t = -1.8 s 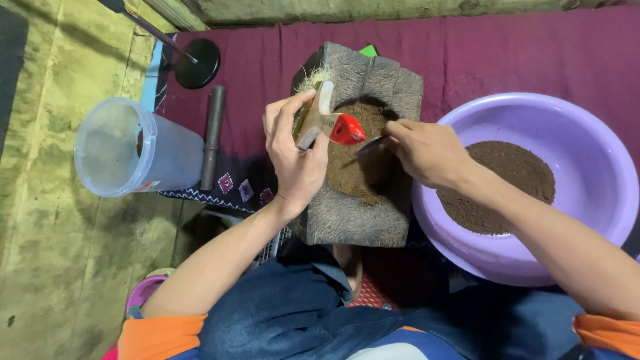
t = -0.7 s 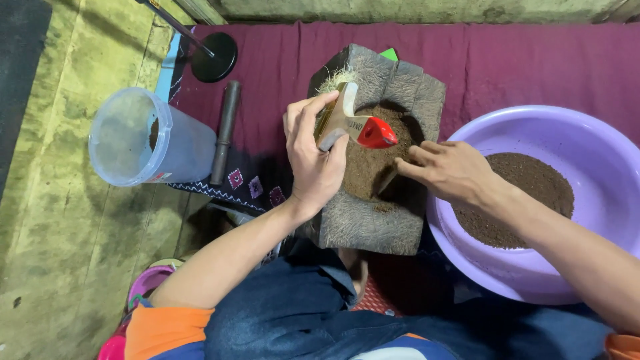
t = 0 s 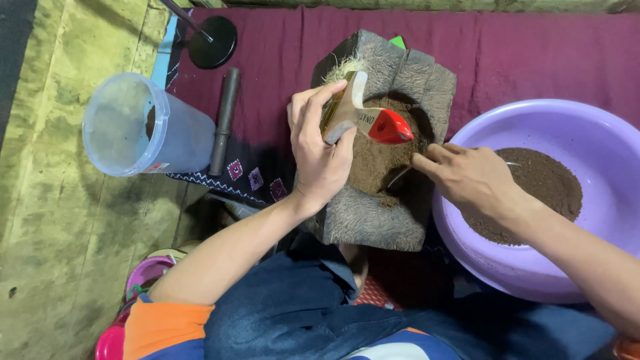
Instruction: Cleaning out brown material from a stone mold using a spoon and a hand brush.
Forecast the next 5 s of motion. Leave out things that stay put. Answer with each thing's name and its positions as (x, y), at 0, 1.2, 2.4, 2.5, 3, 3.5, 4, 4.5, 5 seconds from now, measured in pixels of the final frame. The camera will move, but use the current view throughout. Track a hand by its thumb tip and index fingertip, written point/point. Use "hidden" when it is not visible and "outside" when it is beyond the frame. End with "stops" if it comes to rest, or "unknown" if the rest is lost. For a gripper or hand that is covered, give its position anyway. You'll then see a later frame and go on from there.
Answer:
metal spoon: (408, 170) (379, 141) (387, 116) (384, 120) (369, 154) (381, 175) (388, 132) (373, 141) (371, 162)
right hand: (441, 167)/(425, 159) (397, 140)/(402, 136) (388, 127)/(396, 120) (383, 128)/(391, 124) (375, 163)/(383, 160) (411, 170)/(397, 161) (393, 143)/(403, 141) (375, 148)/(382, 151) (386, 166)/(389, 162)

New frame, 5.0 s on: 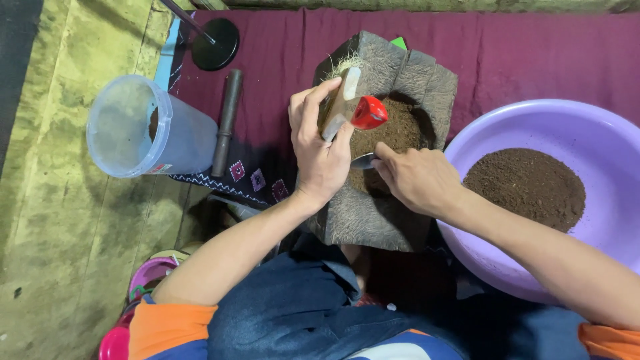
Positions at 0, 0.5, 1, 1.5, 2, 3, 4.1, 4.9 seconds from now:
metal spoon: (370, 160) (387, 154) (369, 172) (382, 167) (387, 181) (377, 166) (384, 170) (388, 180)
right hand: (384, 164)/(388, 160) (418, 154)/(414, 146) (386, 173)/(385, 167) (403, 164)/(401, 159) (419, 170)/(408, 165) (400, 163)/(399, 156) (415, 167)/(408, 163) (419, 169)/(404, 165)

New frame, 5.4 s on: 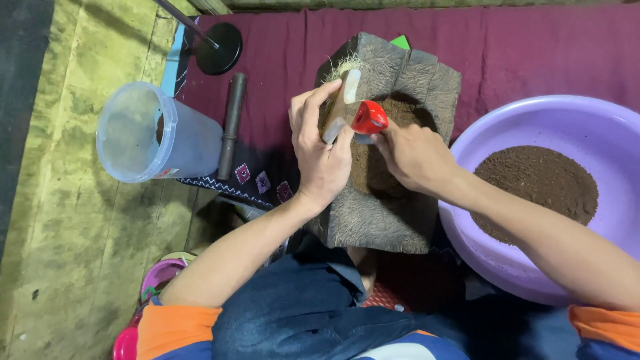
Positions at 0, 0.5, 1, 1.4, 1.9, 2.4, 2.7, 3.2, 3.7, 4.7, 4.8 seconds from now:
wooden brush with red-tipped handle: (346, 108) (350, 106) (350, 108) (349, 108) (354, 107) (354, 107) stops
metal spoon: (368, 139) (393, 164) (371, 158) (395, 129) (392, 168) (389, 136) (399, 148) (383, 169) (408, 98) (423, 159) (415, 140)
left hand: (352, 115)/(343, 83) (354, 116)/(346, 79) (352, 119)/(345, 80) (357, 110)/(344, 82) (360, 115)/(347, 81) (358, 118)/(348, 81) (362, 116)/(349, 80) (363, 118)/(351, 80) (363, 117)/(350, 81) (366, 113)/(350, 80) (366, 112)/(350, 81)
right hand: (376, 142)/(386, 137) (412, 164)/(411, 157) (378, 164)/(389, 163) (405, 137)/(417, 132) (402, 173)/(413, 167) (392, 142)/(397, 136) (415, 168)/(414, 150) (396, 169)/(400, 172) (429, 111)/(431, 98) (443, 166)/(442, 161) (433, 153)/(438, 144)

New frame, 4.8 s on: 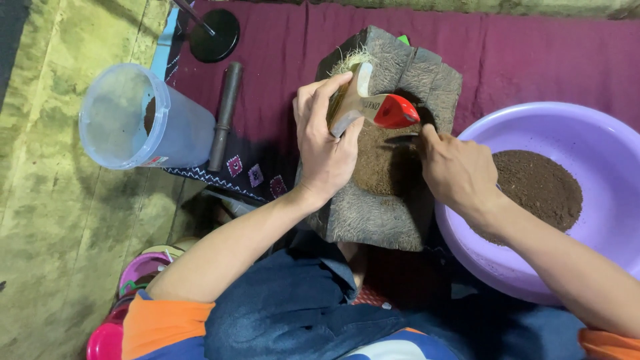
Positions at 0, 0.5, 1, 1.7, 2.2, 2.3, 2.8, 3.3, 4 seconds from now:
wooden brush with red-tipped handle: (361, 103) (360, 107) (388, 141) (457, 206) (451, 177) (451, 181) (402, 124) (343, 123) (350, 121)
metal spoon: (412, 139) (401, 158) (421, 110) (424, 134) (420, 139) (420, 139) hidden hidden hidden
left hand: (367, 107)/(353, 76) (361, 115)/(356, 74) (389, 154)/(392, 95) (422, 201)/(437, 190) (418, 197)/(421, 181) (416, 199)/(419, 183) (407, 145)/(406, 130) (375, 134)/(370, 111) (374, 137)/(368, 121)
right hand: (430, 152)/(434, 143) (428, 159)/(422, 154) (434, 135)/(434, 131) (442, 145)/(445, 140) (439, 148)/(441, 145) (439, 149)/(442, 145) (440, 151)/(440, 145) (404, 146)/(404, 143) (427, 152)/(413, 148)

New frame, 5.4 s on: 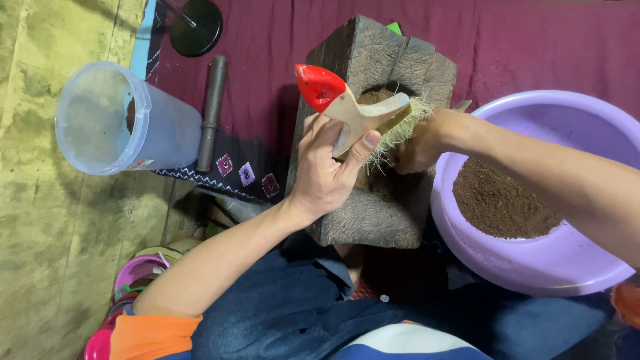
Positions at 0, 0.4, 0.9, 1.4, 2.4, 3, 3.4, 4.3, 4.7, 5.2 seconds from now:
wooden brush with red-tipped handle: (357, 118) (351, 116) (355, 121) (364, 122) (366, 116) (364, 116) (350, 113) (340, 114) stops
metal spoon: (455, 110) (407, 160) (524, 178) (547, 164) (456, 151) (445, 146) (446, 86) (432, 101) (427, 110) (429, 131)
left hand: (375, 135)/(367, 132) (376, 137)/(358, 137) (380, 140)/(367, 125) (386, 143)/(373, 132) (390, 136)/(372, 138) (388, 136)/(372, 140) (373, 133)/(363, 134) stops
right hand: (398, 167)/(430, 167) (422, 157)/(418, 162) (530, 188)/(527, 200) (561, 183)/(565, 157) (463, 142)/(435, 131) (438, 139)/(424, 122) (438, 92)/(442, 86) (425, 107)/(432, 111) (421, 117)/(425, 117) (422, 140)/(426, 142)

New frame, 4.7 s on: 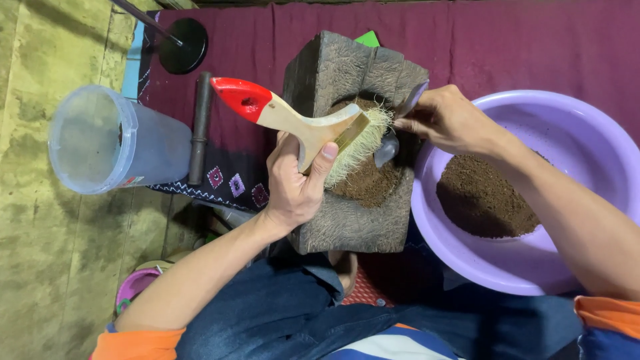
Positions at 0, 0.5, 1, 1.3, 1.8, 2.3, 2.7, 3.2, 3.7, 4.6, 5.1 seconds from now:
wooden brush with red-tipped handle: (308, 126) (307, 125) (308, 124) (308, 126) (302, 125) (301, 124) (298, 125) (309, 129) (369, 170) (407, 180) (385, 167)
metal spoon: (402, 118) (406, 137) (410, 144) (409, 145) (401, 142) (380, 137) (386, 140) (532, 159) (547, 187) (538, 195) (537, 196)
left hand: (335, 144)/(328, 143) (335, 143)/(328, 142) (330, 144)/(325, 141) (332, 143)/(326, 142) (332, 142)/(326, 140) (330, 143)/(324, 140) (326, 143)/(323, 140) (335, 151)/(331, 136) (371, 196)/(378, 179) (387, 187)/(399, 176) (389, 177)/(394, 160)
right hand: (396, 125)/(401, 125) (399, 147)/(404, 148) (402, 153)/(401, 155) (403, 152)/(402, 153) (393, 148)/(391, 148) (376, 144)/(374, 144) (381, 141)/(380, 141) (519, 161)/(516, 155) (550, 187)/(555, 184) (540, 195)/(543, 187) (537, 198)/(542, 188)

